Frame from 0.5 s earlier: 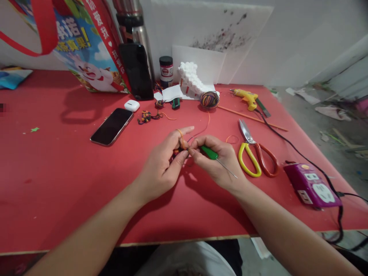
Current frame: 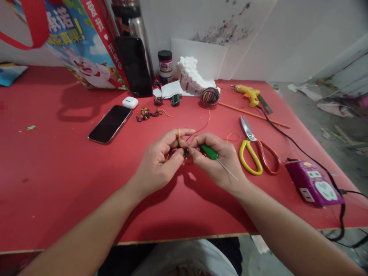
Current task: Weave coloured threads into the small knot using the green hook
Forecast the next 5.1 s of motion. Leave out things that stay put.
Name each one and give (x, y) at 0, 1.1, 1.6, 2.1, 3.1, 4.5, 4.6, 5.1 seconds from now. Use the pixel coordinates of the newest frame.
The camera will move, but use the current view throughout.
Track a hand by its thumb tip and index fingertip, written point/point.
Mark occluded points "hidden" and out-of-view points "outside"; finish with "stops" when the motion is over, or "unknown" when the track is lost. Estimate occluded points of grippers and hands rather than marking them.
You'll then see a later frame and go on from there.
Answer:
green-handled crochet hook: (210, 153) (212, 149) (211, 149) (211, 152) (214, 153) (219, 147) stops
small knot of coloured threads: (180, 152) (180, 144) (178, 145) (180, 148) (182, 146) (181, 145) (182, 145) (184, 145)
left hand: (187, 152)/(194, 134) (190, 149)/(195, 131) (181, 144)/(185, 127) (183, 147)/(189, 130) (192, 147)/(191, 143) (190, 143)/(187, 143) (191, 143)/(188, 144) (197, 146)/(190, 146)
right hand: (187, 151)/(192, 153) (189, 147)/(192, 151) (189, 147)/(192, 148) (188, 149)/(188, 148) (195, 146)/(193, 153) (196, 146)/(199, 147) (196, 145)/(199, 147) (196, 148)/(197, 149)

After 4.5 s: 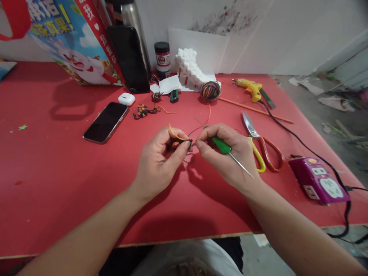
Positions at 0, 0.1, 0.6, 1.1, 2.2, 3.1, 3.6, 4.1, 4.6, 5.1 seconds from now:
green-handled crochet hook: (221, 146) (222, 146) (220, 148) (224, 145) (213, 153) (215, 150) (215, 150) (214, 147) (226, 144) (226, 147)
small knot of coloured threads: (181, 143) (181, 143) (184, 144) (183, 143) (182, 152) (181, 152) (183, 150) (183, 146) (176, 144) (178, 144)
left hand: (190, 141)/(186, 142) (192, 142)/(188, 143) (198, 144)/(190, 145) (197, 142)/(189, 145) (191, 153)/(186, 152) (191, 152)/(187, 150) (195, 151)/(187, 149) (194, 143)/(181, 142) (185, 136)/(177, 140) (188, 138)/(180, 144)
right hand: (196, 144)/(199, 145) (196, 143)/(200, 146) (196, 147)/(198, 148) (199, 147)/(201, 145) (194, 152)/(195, 155) (193, 152)/(193, 151) (193, 151)/(197, 153) (190, 146)/(191, 147) (222, 140)/(215, 144) (219, 139)/(208, 148)

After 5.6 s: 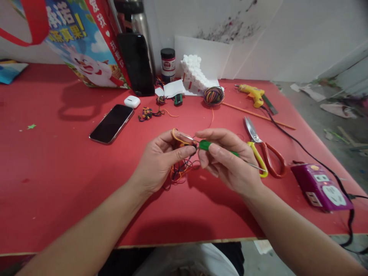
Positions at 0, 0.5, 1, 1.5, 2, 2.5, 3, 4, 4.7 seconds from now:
green-handled crochet hook: (218, 150) (220, 147) (217, 157) (216, 153) (218, 154) (216, 158) (215, 155) stops
left hand: (203, 149)/(190, 143) (200, 153)/(193, 127) (194, 149)/(187, 118) (195, 151)/(188, 121) (196, 149)/(187, 124) (200, 149)/(186, 119) (206, 158)/(188, 114) (194, 146)/(185, 122) (198, 148)/(186, 124)
right hand: (207, 146)/(197, 136) (209, 143)/(202, 137) (193, 155)/(198, 153) (196, 151)/(202, 146) (196, 152)/(203, 148) (198, 153)/(202, 152) (196, 152)/(203, 147) (194, 154)/(201, 151) (196, 152)/(202, 148)

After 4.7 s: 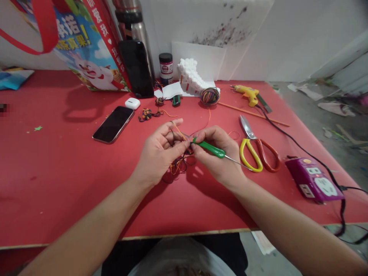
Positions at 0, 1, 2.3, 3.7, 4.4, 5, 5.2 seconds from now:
green-handled crochet hook: (211, 149) (209, 154) (204, 156) (198, 159) (197, 154) (196, 157) (196, 153)
small knot of coloured threads: (187, 149) (185, 142) (183, 145) (179, 149) (183, 145) (180, 147) (181, 144)
left hand: (194, 143)/(183, 122) (190, 140)/(180, 114) (194, 142)/(170, 109) (194, 143)/(174, 110) (192, 142)/(169, 109) (192, 142)/(169, 109) (193, 141)/(163, 106)
right hand: (192, 147)/(198, 144) (191, 148)/(192, 144) (189, 149)/(183, 142) (190, 156)/(174, 146) (189, 155)/(181, 139) (187, 158)/(177, 145) (188, 153)/(181, 138)

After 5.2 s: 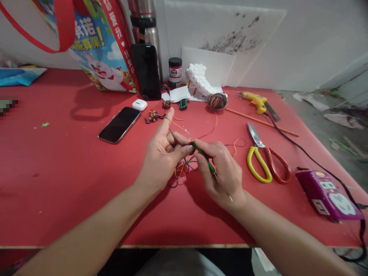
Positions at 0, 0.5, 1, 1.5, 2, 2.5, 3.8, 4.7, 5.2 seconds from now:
green-handled crochet hook: (206, 159) (216, 153) (219, 150) (222, 152) (225, 149) (236, 149) (229, 145) (225, 154) (217, 147)
small knot of coloured threads: (190, 148) (188, 150) (192, 149) (190, 148) (185, 146) (182, 155) (190, 149) (193, 148) (189, 145)
left hand: (204, 146)/(172, 108) (198, 151)/(181, 109) (198, 146)/(184, 106) (198, 146)/(186, 104) (195, 147)/(184, 104) (190, 156)/(194, 118) (202, 150)/(184, 113) (207, 153)/(178, 109) (195, 143)/(187, 120)
right hand: (198, 158)/(192, 142) (204, 152)/(196, 143) (209, 151)/(200, 141) (205, 151)/(199, 145) (210, 149)/(206, 143) (222, 148)/(215, 145) (218, 139)/(215, 144) (204, 147)/(197, 143) (197, 143)/(194, 141)

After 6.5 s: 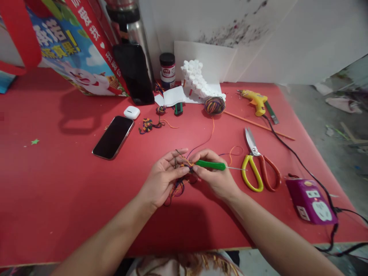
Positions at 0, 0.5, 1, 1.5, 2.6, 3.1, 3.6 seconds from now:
left hand: (193, 169)/(186, 151) (190, 163)/(186, 152) (191, 163)/(188, 154) (192, 167)/(186, 150) (188, 162)/(185, 152) (191, 166)/(185, 150) (192, 168)/(184, 144)
right hand: (190, 166)/(193, 164) (190, 166)/(194, 163) (191, 167)/(195, 163) (194, 161)/(198, 158) (191, 167)/(196, 162) stops

